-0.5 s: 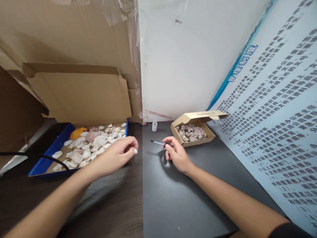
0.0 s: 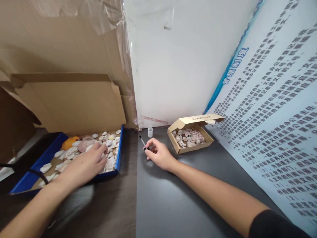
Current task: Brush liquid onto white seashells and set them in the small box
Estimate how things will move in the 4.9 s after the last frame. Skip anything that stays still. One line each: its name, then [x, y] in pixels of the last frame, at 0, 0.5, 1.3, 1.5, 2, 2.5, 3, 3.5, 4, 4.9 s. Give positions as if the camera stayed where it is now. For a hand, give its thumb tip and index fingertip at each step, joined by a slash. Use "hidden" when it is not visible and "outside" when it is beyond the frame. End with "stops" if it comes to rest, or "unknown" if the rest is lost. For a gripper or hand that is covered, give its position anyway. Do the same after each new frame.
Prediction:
small brush with black cap handle: [144, 144] [143, 147] [143, 147] [143, 147] [143, 148] [153, 140] [158, 145] [160, 150] [162, 150] [160, 154]
small white seashell: hidden hidden hidden hidden hidden [178, 157] [148, 152] [149, 154] [148, 153] [147, 152]
left hand: [108, 153]/[108, 156] [193, 147]/[195, 143] [187, 144]/[191, 138] [190, 143]/[193, 139] [192, 138]/[194, 136] [185, 162]/[178, 166] [154, 154]/[148, 156] [154, 155]/[148, 158] [153, 155]/[148, 157] [151, 156]/[146, 157]
right hand: [145, 152]/[147, 149] [145, 152]/[147, 151] [145, 154]/[147, 153] [144, 153]/[147, 152] [144, 153]/[148, 152] [153, 143]/[151, 139] [159, 144]/[156, 143] [158, 152]/[158, 151] [158, 151]/[159, 152] [156, 153]/[157, 155]

